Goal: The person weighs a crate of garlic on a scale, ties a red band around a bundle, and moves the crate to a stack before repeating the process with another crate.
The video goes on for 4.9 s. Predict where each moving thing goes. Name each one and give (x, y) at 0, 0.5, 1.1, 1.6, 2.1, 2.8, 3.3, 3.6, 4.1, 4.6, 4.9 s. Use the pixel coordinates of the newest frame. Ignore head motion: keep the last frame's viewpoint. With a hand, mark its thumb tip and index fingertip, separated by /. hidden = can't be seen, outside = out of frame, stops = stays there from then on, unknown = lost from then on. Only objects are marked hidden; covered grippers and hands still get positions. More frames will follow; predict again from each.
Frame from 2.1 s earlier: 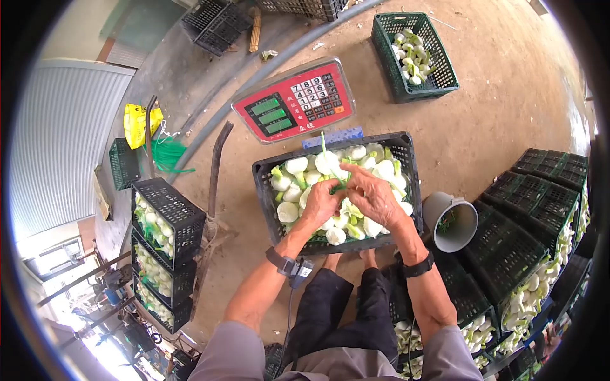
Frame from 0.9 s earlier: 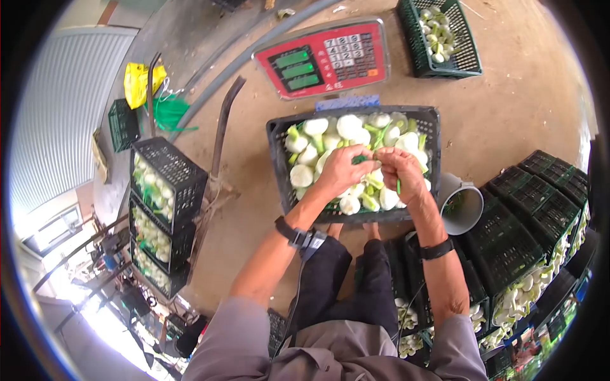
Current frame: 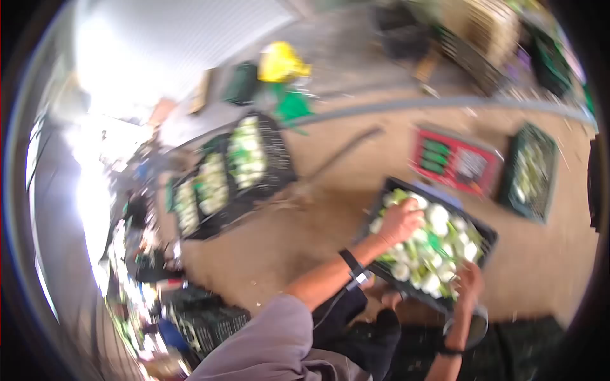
black plastic crate of garlic: (426, 246) (418, 245) (268, 246) (204, 163) (209, 140) (223, 150) (243, 178) stops
left hand: (416, 221)/(415, 214) (366, 224)/(364, 214) (231, 255)/(236, 250) (202, 210)/(206, 210) (209, 181)/(215, 181) (213, 180)/(219, 180) (212, 178)/(223, 185) (248, 237)/(250, 246) outside outside outside
right hand: (465, 271)/(468, 263) (472, 274)/(474, 272) (315, 228)/(320, 233) (189, 118)/(194, 115) (197, 90)/(200, 87) (224, 149)/(228, 138) (225, 186)/(230, 182) (263, 323)/(267, 325) outside outside outside

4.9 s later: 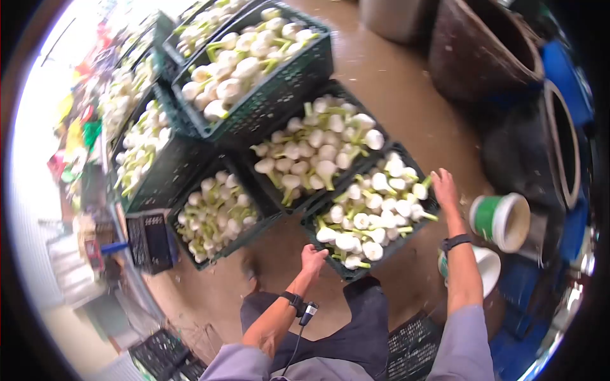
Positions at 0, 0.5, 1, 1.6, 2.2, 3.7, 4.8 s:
dark green crate of garlic: (372, 211) (381, 228) (274, 268) (191, 217) (179, 208) stops
dark green crate of garlic: hidden hidden hidden (250, 198) (356, 202) (151, 359) (113, 261)
left hand: (331, 250)/(323, 247) (315, 255)/(310, 251) (183, 285)/(184, 277) (140, 259)/(137, 256) (323, 235)/(320, 231) (161, 374)/(160, 371) (117, 290)/(117, 292)
right hand: (434, 176)/(440, 171) (427, 198)/(431, 198) (317, 250)/(320, 245) (193, 186)/(202, 172) (399, 182)/(400, 173) (132, 339)/(134, 337) (102, 228)/(104, 225)

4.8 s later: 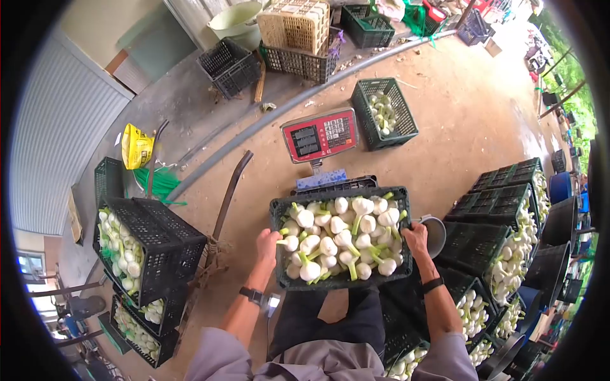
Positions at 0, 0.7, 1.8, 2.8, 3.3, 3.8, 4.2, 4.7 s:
dark green crate of garlic: (341, 238) (342, 211) stops
handful of garlic bulbs: hidden hidden hidden hidden (336, 224) (338, 226) (349, 221) (350, 242)
left hand: (277, 236)/(274, 238) (290, 221)/(272, 214) (334, 246)/(323, 236) (327, 210)/(314, 198) (345, 189)/(330, 179) (347, 192)/(333, 180) (356, 203)/(341, 180) (368, 238)/(336, 216)
right hand: (405, 231)/(406, 231) (391, 198)/(395, 200) (392, 244)/(394, 236) (369, 208)/(359, 187) (364, 198)/(362, 182) (358, 177)/(358, 180) (357, 182)/(355, 182) (354, 213)/(353, 206)

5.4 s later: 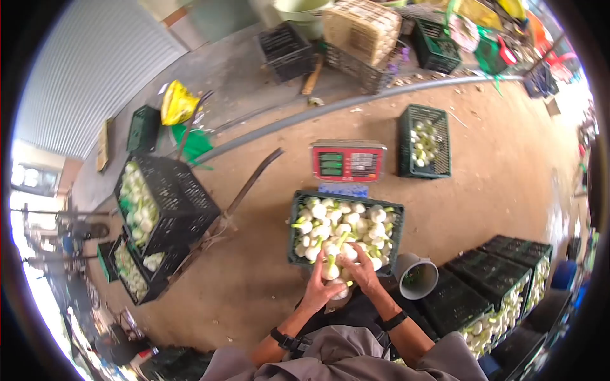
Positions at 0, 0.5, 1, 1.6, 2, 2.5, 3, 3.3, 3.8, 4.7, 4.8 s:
handful of garlic bulbs: (338, 263) (343, 259) (341, 260) (362, 238) (425, 143) stops
white garlic bulb: (338, 290) (365, 280) (359, 278) (401, 257) (462, 157) (419, 239) (379, 251) (363, 251) hidden hidden hidden
left hand: (345, 287)/(322, 252) (371, 276)/(351, 240) (363, 275)/(345, 240) (407, 255)/(396, 214) (466, 153)/(457, 117) (416, 228)/(418, 224) (301, 282)/(301, 280) (260, 284)/(261, 282) (251, 283)/(254, 278) (362, 229)/(361, 207) (367, 220)/(372, 200)
right hand: (341, 258)/(348, 245) (372, 249)/(377, 236) (365, 249)/(370, 237) (413, 227)/(417, 213) (481, 138)/(481, 135) (434, 239)/(425, 236) (373, 250)/(370, 250) (360, 253)/(360, 251) (365, 313)/(363, 317) (392, 279)/(389, 277) (389, 277)/(387, 275)

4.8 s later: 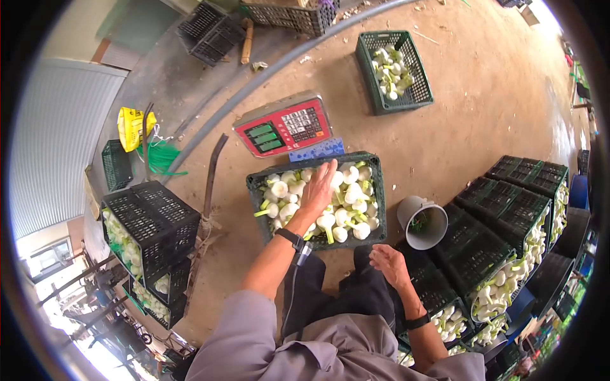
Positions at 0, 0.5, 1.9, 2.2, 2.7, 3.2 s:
white garlic bulb with green stalk: hidden (301, 214) (311, 220) (327, 222) (299, 219) hidden
left hand: (331, 188)/(330, 163) (300, 221)/(298, 200) (314, 231)/(306, 209) (328, 234)/(319, 208) (308, 223)/(299, 204) (275, 270)/(273, 263)
right hand: (374, 252)/(373, 249) (340, 210)/(339, 199) (381, 141)/(379, 138) (340, 227)/(336, 217) (338, 217)/(343, 216) (338, 247)/(342, 248)

